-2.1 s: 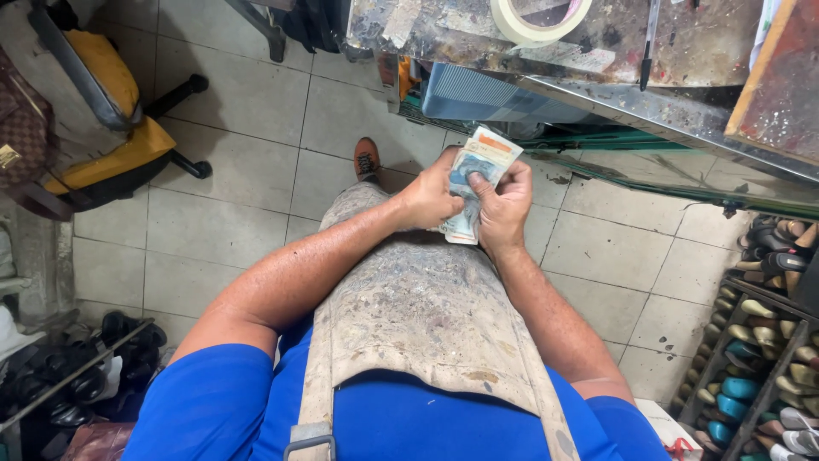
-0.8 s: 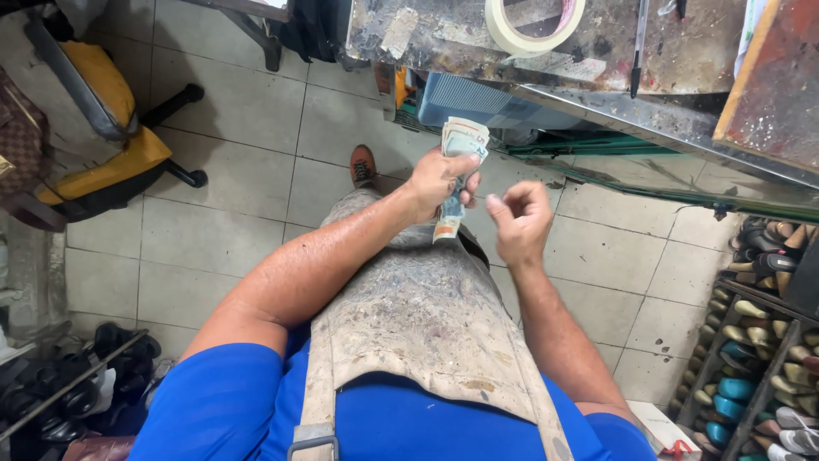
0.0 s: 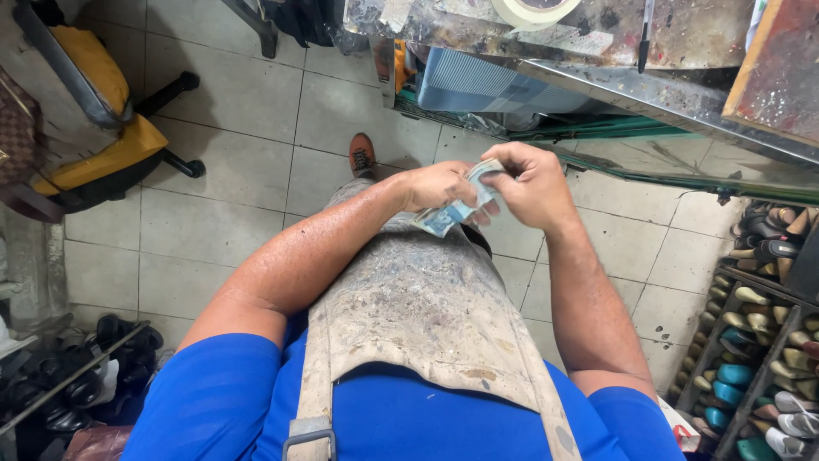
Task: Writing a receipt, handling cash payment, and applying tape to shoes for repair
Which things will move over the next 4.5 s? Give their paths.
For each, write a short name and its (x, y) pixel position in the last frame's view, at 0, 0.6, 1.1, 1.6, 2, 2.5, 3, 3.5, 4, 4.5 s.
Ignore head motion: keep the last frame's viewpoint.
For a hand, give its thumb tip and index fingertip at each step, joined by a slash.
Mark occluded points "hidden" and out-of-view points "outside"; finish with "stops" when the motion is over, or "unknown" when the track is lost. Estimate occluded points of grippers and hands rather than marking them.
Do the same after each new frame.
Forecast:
stack of banknotes: (461, 200) (463, 191) (475, 196) (478, 239) hidden hidden hidden hidden hidden hidden
roll of masking tape: (535, 5) (535, 5) (535, 5) (535, 5) (535, 5) (535, 5) (535, 5) (535, 5) outside outside
left hand: (482, 207)/(485, 208) (469, 169)/(473, 176) (466, 194)/(479, 165) (433, 197)/(432, 154) (401, 206)/(392, 171) (367, 206)/(359, 179) (389, 129)/(412, 92) outside outside outside
right hand: (482, 175)/(480, 158) (470, 187)/(469, 184) (476, 177)/(477, 179) (479, 250)/(474, 238) (449, 211)/(449, 210) (431, 217)/(441, 215) (489, 192)/(480, 187) outside outside outside

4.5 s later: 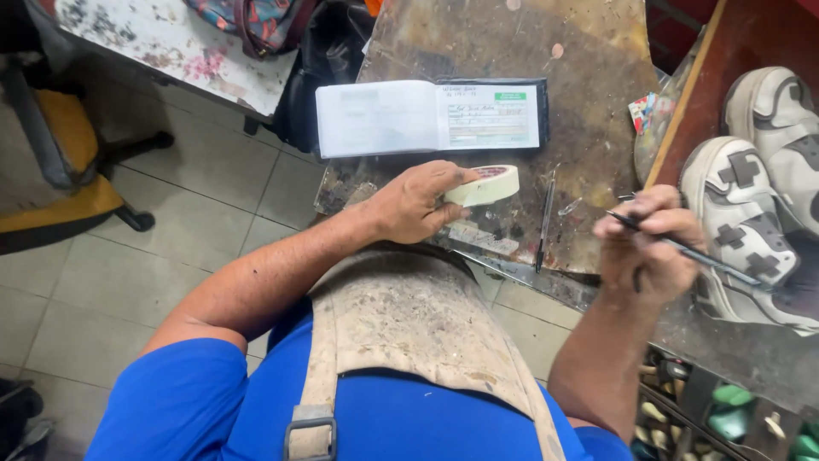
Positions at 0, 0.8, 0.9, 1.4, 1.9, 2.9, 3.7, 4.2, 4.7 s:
long black pen: (688, 251) (594, 241) (594, 240) (592, 232) (585, 232) (581, 233) (584, 234) (587, 232) (597, 229)
left hand: (463, 215)/(479, 179) (453, 209)/(469, 176) (452, 208)/(468, 175) (455, 207)/(472, 173) (453, 207)/(472, 171) (453, 205)/(474, 173) (456, 206)/(474, 169) (456, 206)/(474, 171) (450, 205)/(461, 178)
right hand: (638, 243)/(642, 229) (488, 198)/(502, 202) (488, 196)/(502, 202) (488, 188)/(501, 196) (481, 191)/(493, 203) (481, 192)/(493, 204) (481, 191)/(492, 203) (486, 190)/(497, 201) (494, 193)/(509, 201)

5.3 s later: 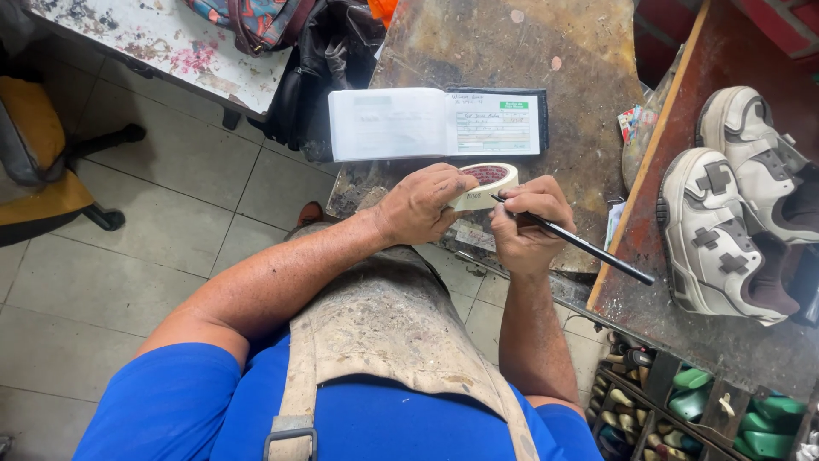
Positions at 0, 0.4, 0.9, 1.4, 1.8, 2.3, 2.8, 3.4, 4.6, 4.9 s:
long black pen: (575, 239) (569, 241) (569, 242) (576, 242) (578, 241) (584, 235) (590, 233) stops
left hand: (471, 208)/(481, 184) (471, 206)/(484, 182) (467, 206)/(484, 181) (469, 206)/(484, 181) (469, 207)/(483, 181) (471, 207)/(481, 182) (471, 206)/(474, 191) (471, 202)/(467, 195) stops
right hand: (498, 198)/(509, 207) (495, 200)/(505, 207) (496, 201)/(504, 210) (501, 198)/(511, 209) (504, 196)/(512, 207) (508, 193)/(516, 205) (513, 197)/(524, 208) (509, 195)/(520, 206) (515, 190)/(524, 202) (515, 191)/(526, 203)

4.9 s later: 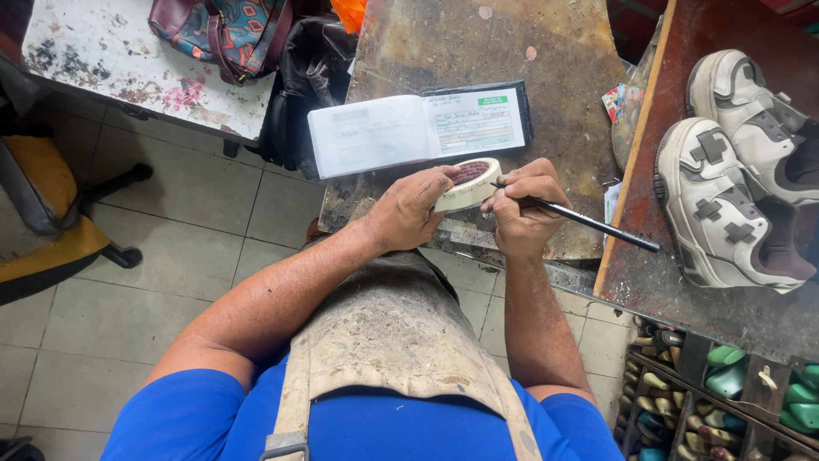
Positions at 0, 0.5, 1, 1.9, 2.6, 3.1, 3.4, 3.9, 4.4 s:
long black pen: (576, 216) (578, 212) (592, 222) (572, 223) (575, 221) (580, 216) (582, 218) (587, 214) (590, 210)
left hand: (452, 199)/(449, 193) (453, 201)/(449, 195) (464, 208)/(462, 191) (484, 200)/(485, 168) (481, 200)/(484, 168) (479, 200)/(483, 167) (479, 202)/(484, 168) (478, 201)/(484, 167) (479, 201)/(481, 173)
right hand: (497, 185)/(509, 196) (500, 183)/(511, 193) (513, 194)/(529, 200) (494, 191)/(502, 200) (500, 190)/(508, 198) (499, 188)/(509, 197) (502, 186)/(511, 196) (508, 182)/(517, 193) (508, 182)/(520, 194)

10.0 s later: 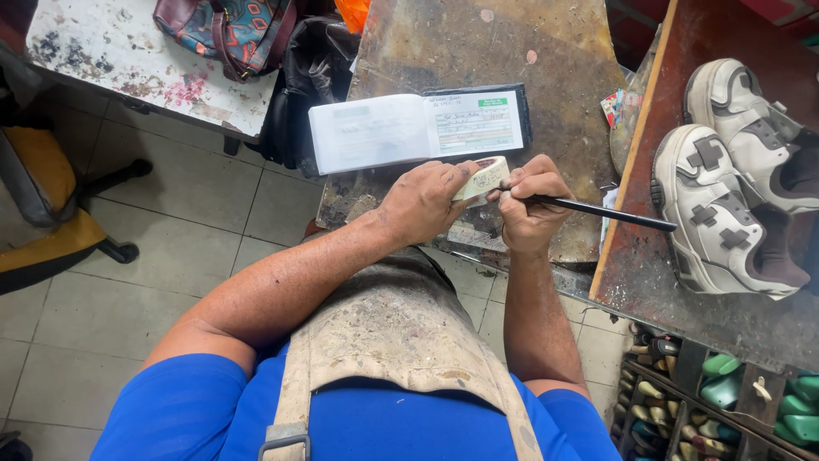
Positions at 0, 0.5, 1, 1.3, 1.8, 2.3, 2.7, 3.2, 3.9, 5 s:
long black pen: (589, 209) (587, 209) (588, 206) (592, 206) (592, 202) (586, 203) (584, 205) (585, 205) (587, 201) (571, 180)
left hand: (477, 196)/(476, 170) (478, 195)/(478, 170) (479, 197)/(478, 169) (477, 196)/(478, 168) (475, 195)/(477, 168) (463, 197)/(464, 178) (461, 196)/(461, 178) (459, 196)/(462, 177) (459, 197)/(462, 179) (466, 200)/(463, 183)
right hand: (499, 184)/(514, 195) (501, 184)/(512, 196) (505, 183)/(517, 194) (502, 181)/(516, 193) (505, 179)/(518, 192) (502, 187)/(518, 197) (493, 186)/(509, 197) (496, 183)/(511, 196) (501, 183)/(515, 194) (552, 225)/(576, 192)

